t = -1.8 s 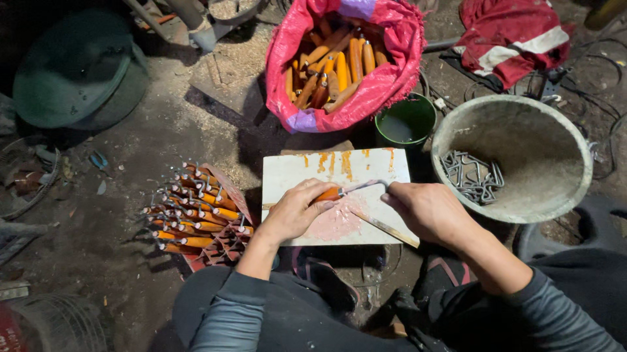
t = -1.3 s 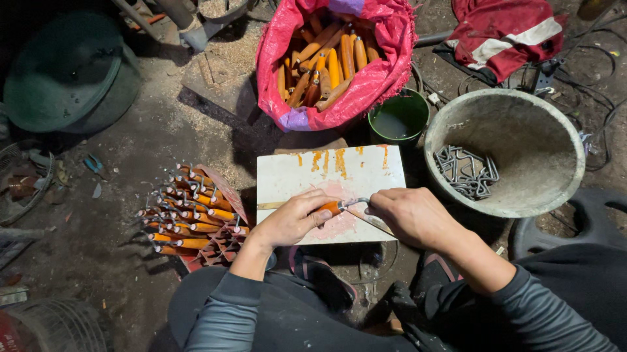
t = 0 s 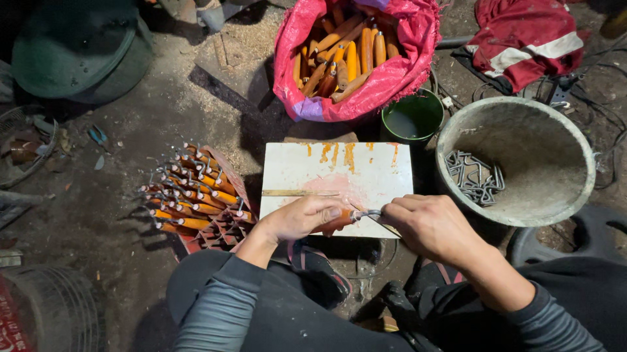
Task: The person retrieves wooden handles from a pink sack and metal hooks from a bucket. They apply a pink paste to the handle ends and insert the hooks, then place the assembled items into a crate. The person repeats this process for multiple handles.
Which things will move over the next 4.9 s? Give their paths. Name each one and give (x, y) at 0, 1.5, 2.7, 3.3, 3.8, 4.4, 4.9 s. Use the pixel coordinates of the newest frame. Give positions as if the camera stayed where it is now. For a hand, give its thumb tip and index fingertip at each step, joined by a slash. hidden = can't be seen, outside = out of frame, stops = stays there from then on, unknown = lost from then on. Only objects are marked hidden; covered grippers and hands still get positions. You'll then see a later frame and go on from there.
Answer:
orange wooden handle: (332, 219) (332, 225) (335, 223) (351, 188) (347, 192) (343, 215) (347, 217)
bent metal hook: (371, 213) (365, 219) (362, 218) (331, 132) (322, 134) (315, 144) (321, 148)
left hand: (341, 215)/(353, 213) (341, 215)/(354, 222) (342, 213)/(356, 218) (339, 164)/(345, 156) (328, 166)/(325, 135) (344, 200)/(333, 154) (356, 199)/(334, 159)
right hand: (392, 227)/(390, 218) (381, 230)/(380, 222) (372, 230)/(374, 222) (344, 206)/(343, 189) (344, 201)/(348, 191) (352, 208)/(331, 196) (360, 202)/(339, 217)

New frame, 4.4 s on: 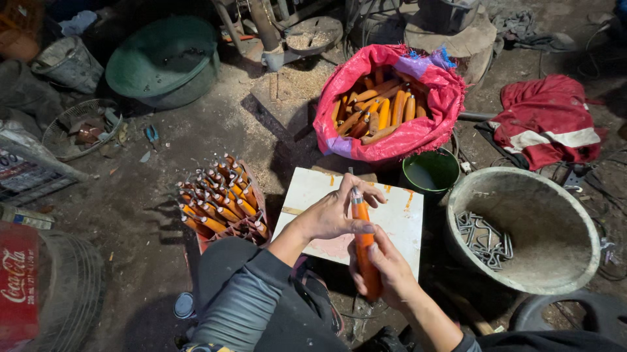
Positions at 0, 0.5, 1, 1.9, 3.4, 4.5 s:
orange wooden handle: (365, 246) (368, 250) (374, 241) (371, 230) (326, 219) (322, 214)
bent metal hook: (353, 179) (357, 183) (363, 174) (359, 171) (327, 194) (322, 188)
left hand: (371, 231)/(366, 190) (381, 233)/(367, 195) (378, 223)/(355, 167) (376, 215)/(354, 174) (340, 216)/(328, 189) (336, 210)/(326, 185)
right hand: (375, 242)/(356, 229) (383, 239)/(359, 250) (388, 227)/(363, 238) (355, 242)/(355, 228) (382, 249)/(384, 247) (371, 253)/(371, 250)

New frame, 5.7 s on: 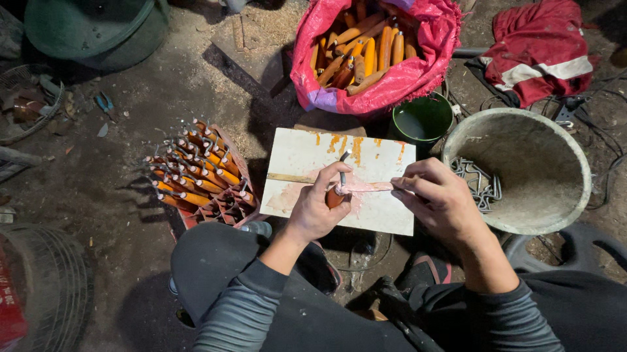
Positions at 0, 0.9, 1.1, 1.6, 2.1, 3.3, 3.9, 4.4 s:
orange wooden handle: (335, 198) (322, 183) (312, 183) (315, 196) (330, 212) (338, 183) (338, 188) (334, 189)
bent metal hook: (343, 170) (322, 150) (307, 149) (308, 167) (328, 180) (340, 155) (340, 159) (336, 159)
flat wooden paste stick: (384, 186) (383, 199) (374, 209) (382, 202) (382, 202) (382, 202) hidden hidden
left hand: (348, 203)/(345, 167) (336, 181)/(325, 150) (329, 177)/(312, 150) (330, 190)/(309, 162) (350, 205)/(334, 179) (360, 183)/(341, 152) (362, 188)/(343, 156) (353, 187)/(338, 155)
right hand: (398, 195)/(396, 181) (386, 202)/(386, 192) (379, 213)/(376, 204) (411, 120)/(412, 118) (468, 118)/(486, 113) (359, 206)/(354, 169) (359, 193)/(348, 178) (362, 197)/(357, 168)

